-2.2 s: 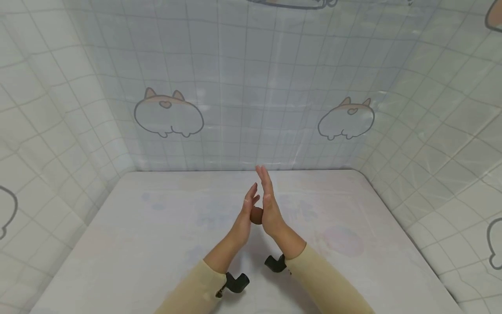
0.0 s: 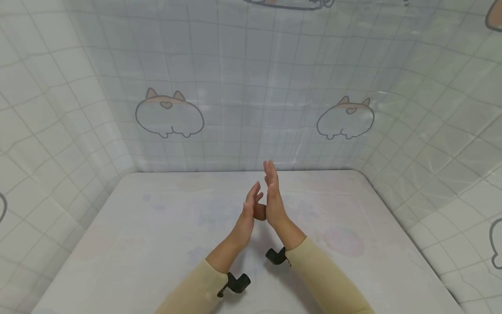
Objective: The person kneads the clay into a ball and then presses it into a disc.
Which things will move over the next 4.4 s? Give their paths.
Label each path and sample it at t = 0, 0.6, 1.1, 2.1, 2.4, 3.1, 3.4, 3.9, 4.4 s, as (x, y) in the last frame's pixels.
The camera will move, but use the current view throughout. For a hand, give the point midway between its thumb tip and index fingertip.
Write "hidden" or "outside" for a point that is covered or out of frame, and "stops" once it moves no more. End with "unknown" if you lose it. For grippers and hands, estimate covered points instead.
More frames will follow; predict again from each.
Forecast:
brown clay ball: (260, 212) (251, 212) (246, 213) (244, 211) (247, 216) (253, 216) (250, 214) (253, 214) (257, 217)
left hand: (245, 191) (228, 181) (221, 176) (213, 178) (225, 183) (232, 189) (227, 180) (238, 183) (242, 190)
right hand: (264, 173) (247, 189) (241, 201) (241, 198) (248, 199) (257, 185) (252, 188) (256, 186) (261, 182)

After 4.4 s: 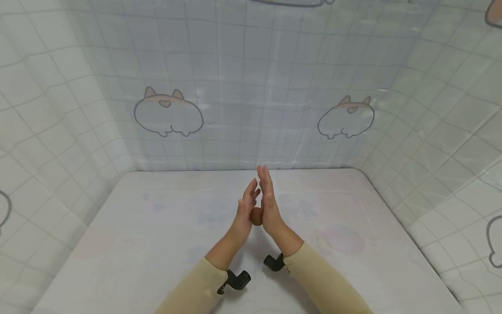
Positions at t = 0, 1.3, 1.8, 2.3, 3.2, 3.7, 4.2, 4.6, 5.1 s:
brown clay ball: (256, 216) (254, 217) (250, 217) (246, 216) (247, 215) (250, 220) (255, 218) (248, 216) (247, 214)
left hand: (241, 188) (237, 189) (229, 183) (221, 178) (224, 182) (233, 185) (236, 192) (227, 183) (227, 178)
right hand: (260, 181) (257, 179) (249, 189) (243, 195) (245, 187) (248, 190) (257, 177) (247, 184) (246, 187)

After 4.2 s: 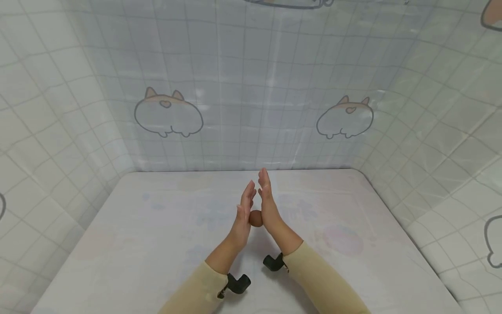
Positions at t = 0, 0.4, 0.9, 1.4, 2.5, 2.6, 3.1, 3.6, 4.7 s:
left hand: (237, 192) (228, 183) (228, 178) (236, 184) (237, 186) (234, 183) (230, 179) (239, 188) (234, 184)
right hand: (258, 177) (248, 184) (247, 187) (248, 182) stops

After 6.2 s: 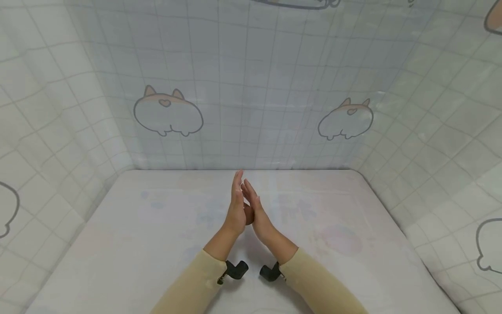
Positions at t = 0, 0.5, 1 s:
right hand: (244, 187) (255, 182) unknown

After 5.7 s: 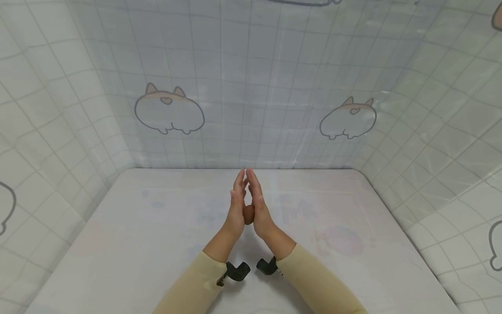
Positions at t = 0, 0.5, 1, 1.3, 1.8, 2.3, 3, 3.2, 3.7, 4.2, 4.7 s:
left hand: (231, 179) (238, 187) (236, 184) (230, 177) (227, 172) (237, 177) (226, 170) (228, 171) (240, 182) (240, 184) (233, 177)
right hand: (249, 182) (259, 175) (256, 176) (247, 182) (247, 183) (249, 173) (242, 182) (244, 180) (254, 174) (259, 173) (250, 184)

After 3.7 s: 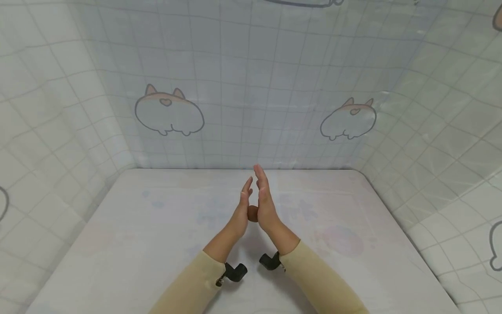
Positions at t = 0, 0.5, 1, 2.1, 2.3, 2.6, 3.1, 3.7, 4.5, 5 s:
left hand: (240, 184) (240, 186) (233, 179) (243, 184) (242, 182) (236, 179) (228, 172) (236, 182) (241, 189) (238, 182)
right hand: (254, 176) (259, 175) (250, 186) (258, 170) (255, 172) (253, 175) (248, 187) (252, 191) (257, 176) (252, 190)

